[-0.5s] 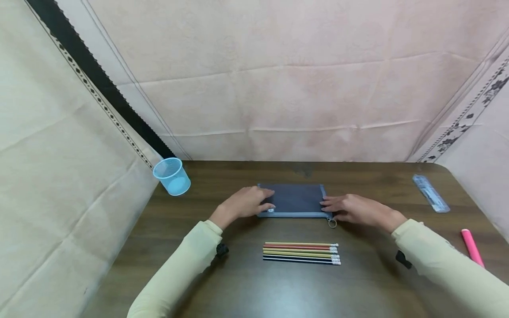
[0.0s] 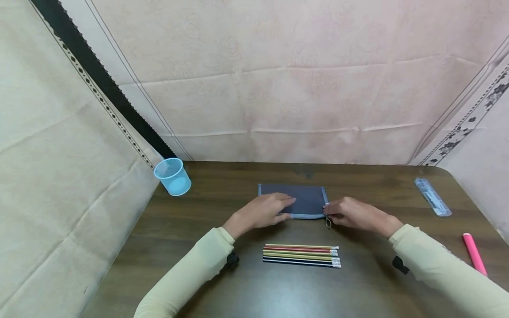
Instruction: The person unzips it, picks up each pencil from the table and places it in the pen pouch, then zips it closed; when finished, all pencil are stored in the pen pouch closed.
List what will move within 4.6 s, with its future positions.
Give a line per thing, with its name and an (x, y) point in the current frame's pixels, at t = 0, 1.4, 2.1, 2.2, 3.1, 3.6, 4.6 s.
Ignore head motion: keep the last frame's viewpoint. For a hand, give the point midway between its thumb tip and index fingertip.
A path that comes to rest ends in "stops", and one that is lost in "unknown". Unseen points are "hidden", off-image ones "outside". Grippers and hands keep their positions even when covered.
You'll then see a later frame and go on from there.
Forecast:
blue mesh zipper pen pouch: (293, 201) (279, 196) (278, 196) (279, 196) (289, 195) (293, 195) (297, 195)
left hand: (292, 209) (308, 206) (303, 207) (303, 207) (279, 199) (258, 197) (272, 200)
right hand: (325, 219) (312, 212) (315, 214) (315, 214) (321, 210) (327, 210) (331, 206)

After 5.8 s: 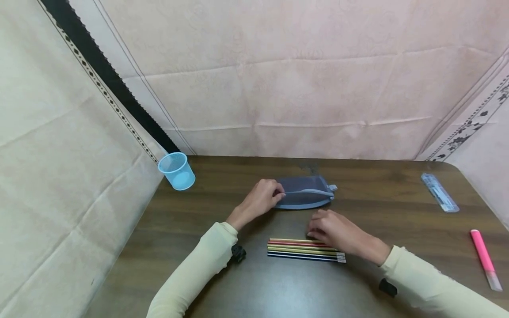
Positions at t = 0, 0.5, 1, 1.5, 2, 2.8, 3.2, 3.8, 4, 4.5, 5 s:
yellow pencil: (305, 240) (305, 240) (305, 240) (304, 241) (303, 239) (303, 227) (305, 224) (300, 220) (299, 208) (298, 193) (302, 184)
right hand: (306, 236) (306, 238) (306, 240) (306, 241) (305, 241) (305, 231) (304, 227) (297, 216) (299, 202) (300, 192) (303, 185)

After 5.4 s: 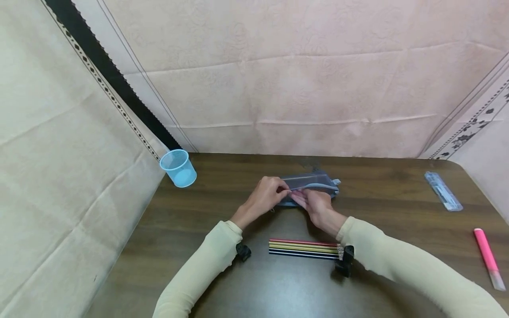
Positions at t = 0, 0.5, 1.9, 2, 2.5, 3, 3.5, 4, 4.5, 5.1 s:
red pencil: (306, 242) (306, 242) (302, 238) (301, 238) (302, 234) (306, 225) (305, 215) (306, 226) (297, 196) (303, 182)
right hand: (299, 188) (291, 224) (301, 240) (301, 239) (301, 236) (302, 230) (302, 219) (300, 221) (298, 192) (300, 180)

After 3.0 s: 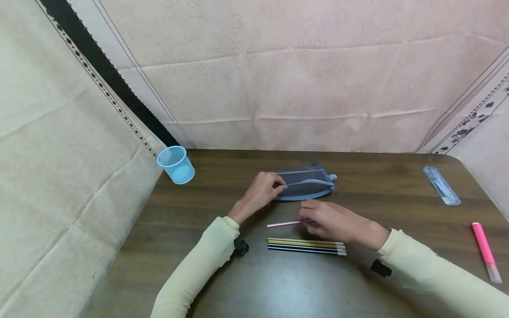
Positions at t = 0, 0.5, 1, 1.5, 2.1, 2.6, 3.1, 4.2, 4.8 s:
red pencil: (305, 222) (303, 211) (304, 222) (296, 192) (301, 178) hidden hidden hidden hidden
right hand: (300, 226) (300, 215) (299, 217) (297, 189) (298, 177) (292, 187) (292, 226) (299, 242) (300, 234)

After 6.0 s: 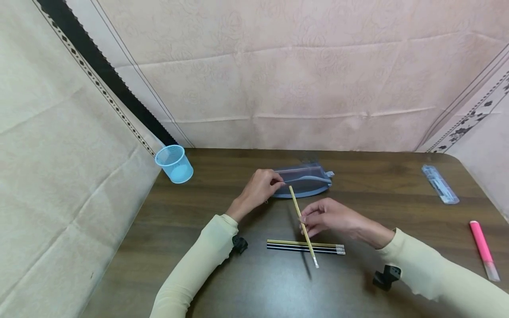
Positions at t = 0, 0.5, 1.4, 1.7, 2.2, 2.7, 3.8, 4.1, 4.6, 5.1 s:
yellow pencil: (304, 227) (298, 200) (300, 178) hidden hidden hidden hidden hidden hidden hidden
yellow pencil: (305, 243) (305, 243) (305, 243) (305, 243) (305, 243) (305, 243) (302, 238) (303, 233) (300, 228) (301, 223)
right hand: (300, 221) (299, 195) (296, 177) (295, 177) (294, 191) (297, 235) (300, 240) (300, 234) (298, 229) (296, 220)

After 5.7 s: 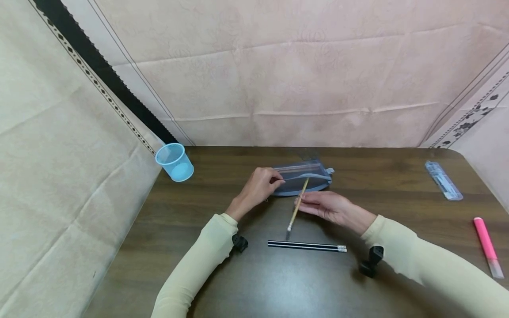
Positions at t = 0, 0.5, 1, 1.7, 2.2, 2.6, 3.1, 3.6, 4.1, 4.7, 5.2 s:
yellow pencil: (298, 204) (296, 185) (301, 175) hidden hidden hidden hidden hidden hidden hidden hidden
black striped pencil: (307, 245) (307, 245) (307, 245) (307, 245) (307, 245) (307, 245) (306, 244) (303, 244) (303, 237) (307, 229) (305, 231)
right hand: (300, 196) (298, 181) (298, 174) (291, 193) (298, 233) (302, 241) (303, 242) (302, 244) (302, 238) (304, 230) (299, 230)

